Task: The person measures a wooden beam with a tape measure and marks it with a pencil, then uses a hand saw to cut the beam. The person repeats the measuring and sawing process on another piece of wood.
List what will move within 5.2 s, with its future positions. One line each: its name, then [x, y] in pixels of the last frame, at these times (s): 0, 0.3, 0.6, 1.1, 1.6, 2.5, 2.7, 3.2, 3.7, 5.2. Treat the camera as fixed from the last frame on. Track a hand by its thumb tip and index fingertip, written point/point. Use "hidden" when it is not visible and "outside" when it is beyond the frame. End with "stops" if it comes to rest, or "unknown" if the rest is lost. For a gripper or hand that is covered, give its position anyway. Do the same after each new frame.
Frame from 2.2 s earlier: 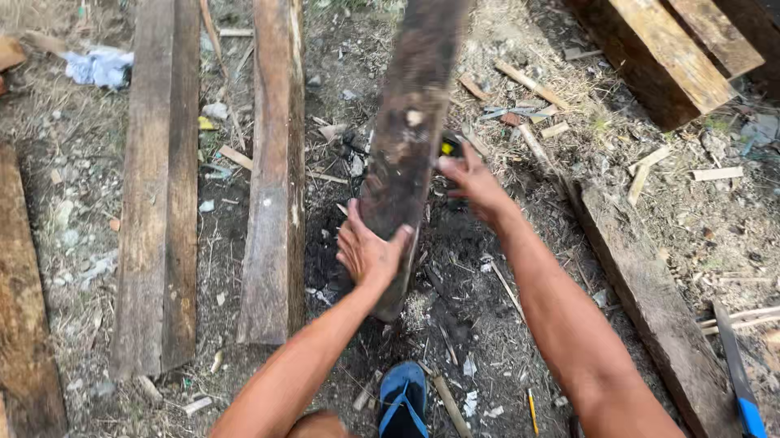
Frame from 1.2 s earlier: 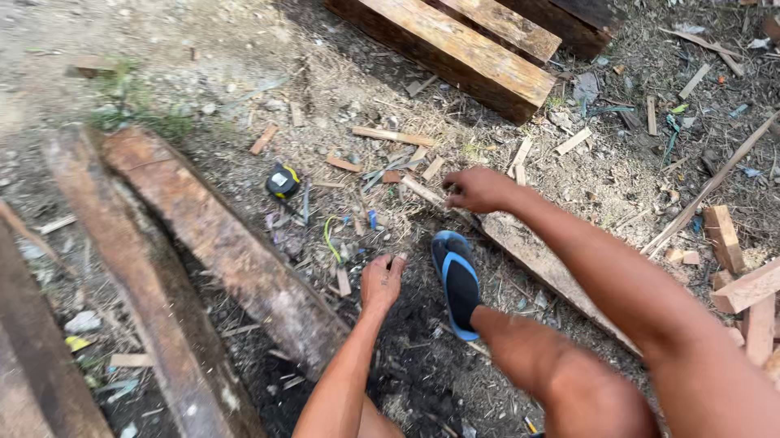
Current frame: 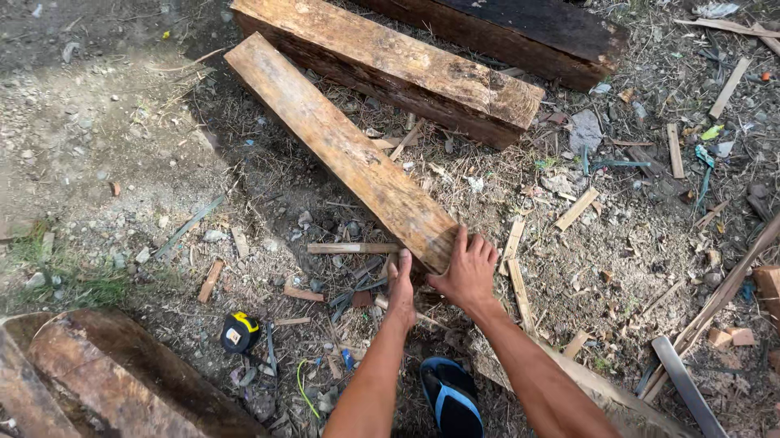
light tan wooden beam: [344, 151] [327, 196] [327, 312] [363, 412] outside outside outside outside outside outside
machete with blue handle: [689, 389] [689, 389] [689, 389] [689, 389] [689, 389] [689, 389] [689, 389] [689, 389] [689, 389] [619, 407]
left hand: [404, 247]/[392, 252] [362, 301]/[379, 281] outside/[356, 411] outside outside outside outside outside outside outside
right hand: [434, 275]/[460, 222] [365, 340]/[394, 293] [428, 403]/[444, 358] outside outside outside outside outside outside outside

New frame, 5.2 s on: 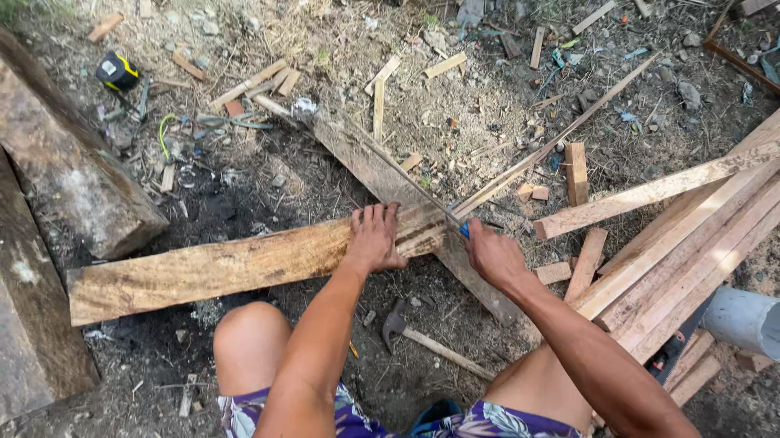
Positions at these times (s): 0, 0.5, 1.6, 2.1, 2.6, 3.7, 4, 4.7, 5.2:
light tan wooden beam: [258, 262] [256, 259] [258, 260] [256, 259] [254, 261] [263, 253] [264, 254] [269, 249] [270, 250]
machete with blue handle: [414, 186] [399, 184] [384, 161] [411, 230] [412, 184] [518, 94] [423, 184] [413, 128] [430, 182]
right hand: [469, 232]/[473, 224] [462, 240]/[462, 226] [453, 235]/[464, 224] [452, 234]/[459, 231] [457, 229]/[465, 224] [504, 189]/[510, 179] [463, 228]/[477, 223] [487, 218]/[490, 196] [471, 224]/[476, 217]

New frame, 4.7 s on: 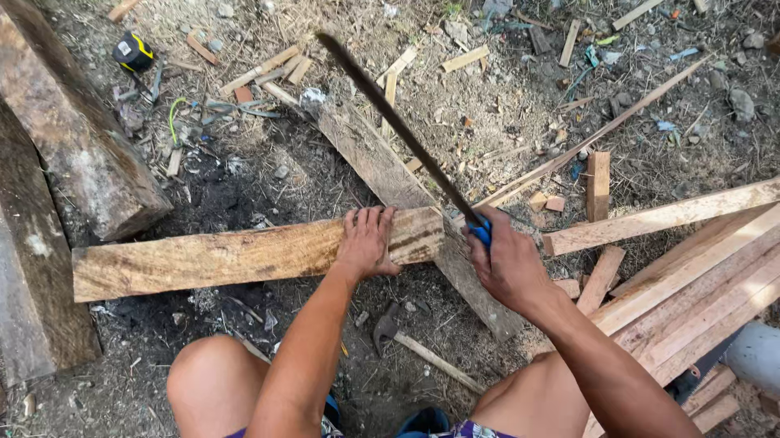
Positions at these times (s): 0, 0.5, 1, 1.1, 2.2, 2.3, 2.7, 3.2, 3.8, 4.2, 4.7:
light tan wooden beam: [258, 254] [259, 255] [255, 256] [255, 263] [243, 280] [239, 279] [237, 279] [222, 277] stops
machete with blue handle: [408, 140] [429, 193] [419, 186] [418, 193] [443, 226] [444, 224] [434, 217] [400, 199] [385, 200] [489, 209] [415, 214]
left hand: [400, 277]/[388, 206] [399, 275]/[390, 206] [398, 276]/[390, 206] [397, 274]/[388, 205] [377, 292]/[374, 222] [376, 285]/[378, 217] [385, 272]/[374, 202] [372, 260]/[357, 202] [372, 255]/[361, 201] [370, 259]/[357, 203] [368, 263]/[361, 205]
right hand: [480, 242]/[484, 218] [468, 241]/[475, 233] [469, 242]/[477, 238] [471, 246]/[481, 243] [435, 292]/[454, 275] [438, 289]/[451, 282] [459, 270]/[467, 261] [447, 258]/[456, 247] [444, 267]/[453, 256] [494, 248]/[511, 247] [442, 252]/[453, 243]

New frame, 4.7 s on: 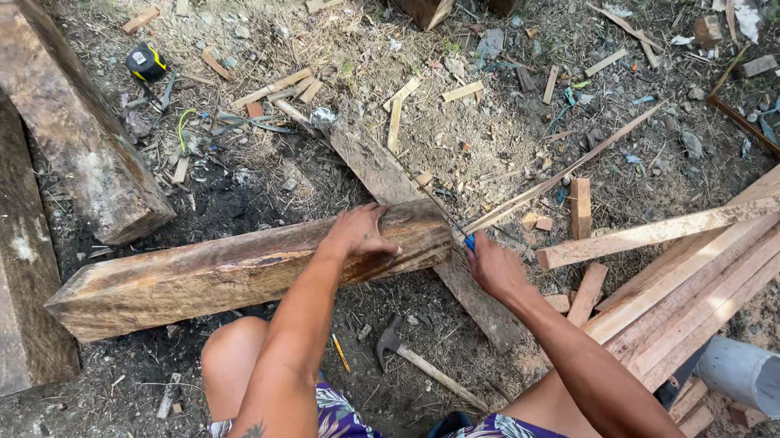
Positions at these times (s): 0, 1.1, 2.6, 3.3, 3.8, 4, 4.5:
machete with blue handle: [441, 209] [406, 178] [423, 209] [409, 168] [410, 174] [451, 218] [425, 196]
right hand: [467, 245]/[477, 237] [465, 250]/[476, 241] [455, 242]/[463, 238] [464, 239]/[471, 233] [465, 234]/[471, 218] [461, 232]/[460, 224] [461, 234]/[462, 221]

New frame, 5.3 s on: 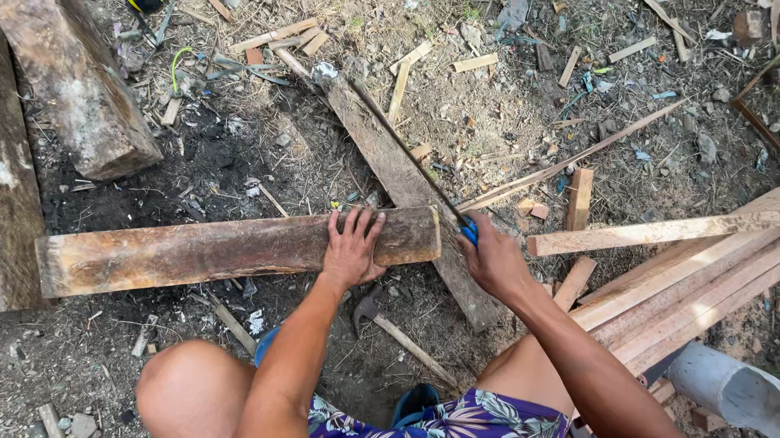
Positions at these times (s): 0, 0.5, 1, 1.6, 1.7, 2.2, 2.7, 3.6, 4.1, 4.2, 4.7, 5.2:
light tan wooden beam: [241, 251] [244, 251] [245, 252] [250, 244] [255, 257] [249, 250] [261, 256] [260, 237] [247, 227] [251, 219] [242, 212] [241, 209]
machete with blue handle: [417, 167] [433, 179] [432, 192] [436, 183] [452, 168] [451, 144] [471, 174] [415, 148] [433, 160] [454, 181] [417, 205] [485, 216]
left hand: [383, 273]/[381, 214] [387, 270]/[384, 216] [385, 277]/[382, 218] [390, 271]/[387, 219] [391, 274]/[387, 221] [388, 275]/[386, 221] [388, 290]/[388, 220] [277, 274]/[304, 214] [377, 256]/[377, 191] [375, 240]/[377, 176] [385, 225]/[375, 166] [387, 225]/[374, 168]
right hand: [467, 243]/[475, 225] [472, 243]/[482, 238] [461, 242]/[472, 242] [472, 242]/[484, 234] [483, 243]/[493, 232] [483, 235]/[493, 225] [471, 241]/[476, 227] [431, 214]/[440, 207] [439, 235]/[449, 222] [463, 247]/[477, 238] [456, 234]/[463, 220] [484, 233]/[490, 232]

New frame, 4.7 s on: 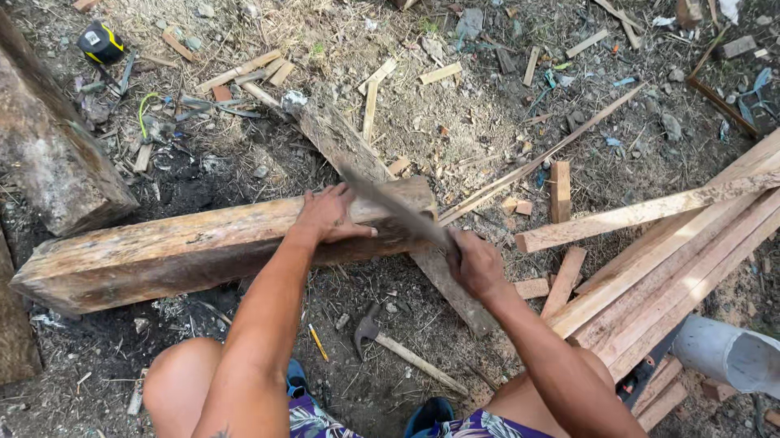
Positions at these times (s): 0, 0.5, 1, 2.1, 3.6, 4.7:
light tan wooden beam: [229, 246] [228, 243] [233, 243] [232, 249] [246, 256] [251, 269]
machete with blue handle: [402, 213] [471, 214] [412, 181] [388, 153] [385, 152] [409, 178]
left hand: [374, 237]/[356, 181] [376, 237]/[356, 183] [374, 239]/[356, 183] [375, 239]/[356, 184] [382, 262]/[360, 201] [385, 272]/[363, 209]
right hand: [445, 236]/[449, 221] [473, 230]/[478, 228] [455, 226]/[463, 227] [442, 228]/[452, 214] [449, 237]/[459, 222] [460, 235]/[470, 217]

